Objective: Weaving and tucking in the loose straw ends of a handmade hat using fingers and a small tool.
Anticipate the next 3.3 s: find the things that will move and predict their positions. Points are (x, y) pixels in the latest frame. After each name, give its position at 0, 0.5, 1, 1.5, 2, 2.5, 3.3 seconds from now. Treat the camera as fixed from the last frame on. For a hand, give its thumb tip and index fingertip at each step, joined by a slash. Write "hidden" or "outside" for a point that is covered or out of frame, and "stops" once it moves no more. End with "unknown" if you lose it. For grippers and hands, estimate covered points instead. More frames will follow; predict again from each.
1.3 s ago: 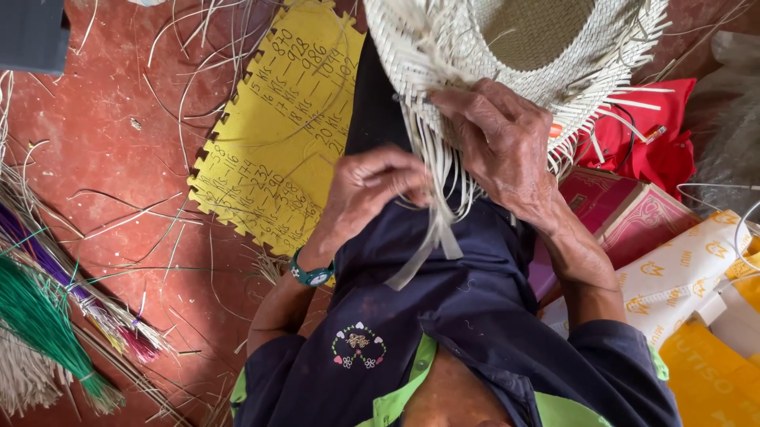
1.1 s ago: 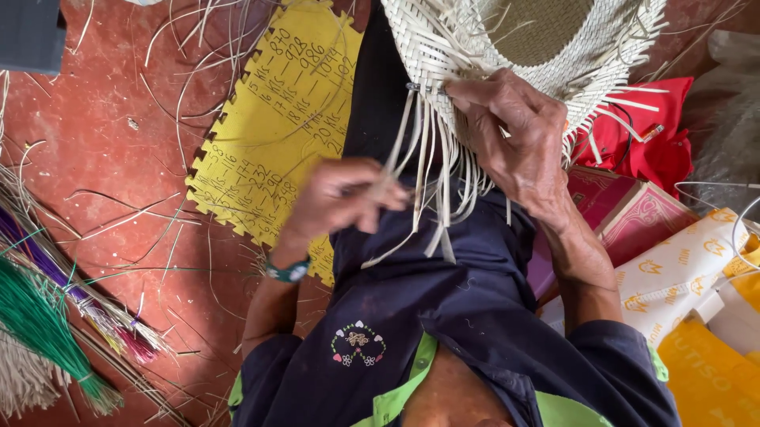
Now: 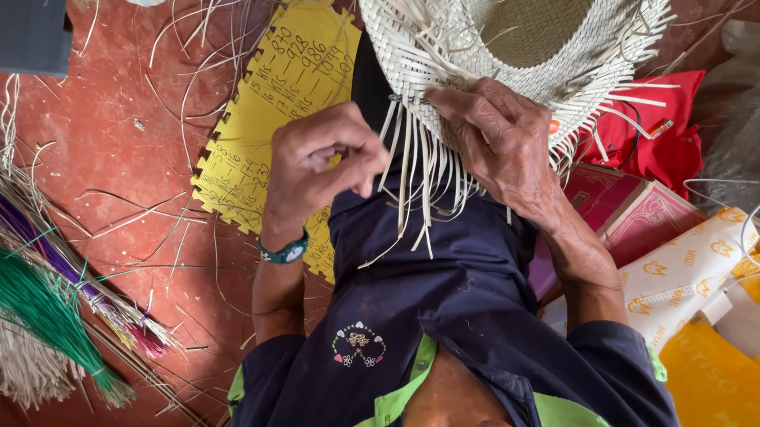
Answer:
woven straw hat: (517, 71) (515, 69) (513, 68) (508, 70) (508, 70) (493, 77) (492, 89)
left hand: (379, 153)/(379, 155) (393, 105)/(392, 92) (393, 103)/(384, 92) (398, 124)/(376, 99) (408, 126)/(362, 127) (358, 82)/(376, 57) (392, 47)/(373, 61)
right hand: (447, 103)/(432, 95) (446, 101)/(431, 94) (441, 102)/(430, 94) (452, 129)/(421, 107) (448, 128)/(425, 113) (557, 100)/(524, 86) (560, 56)/(559, 49)

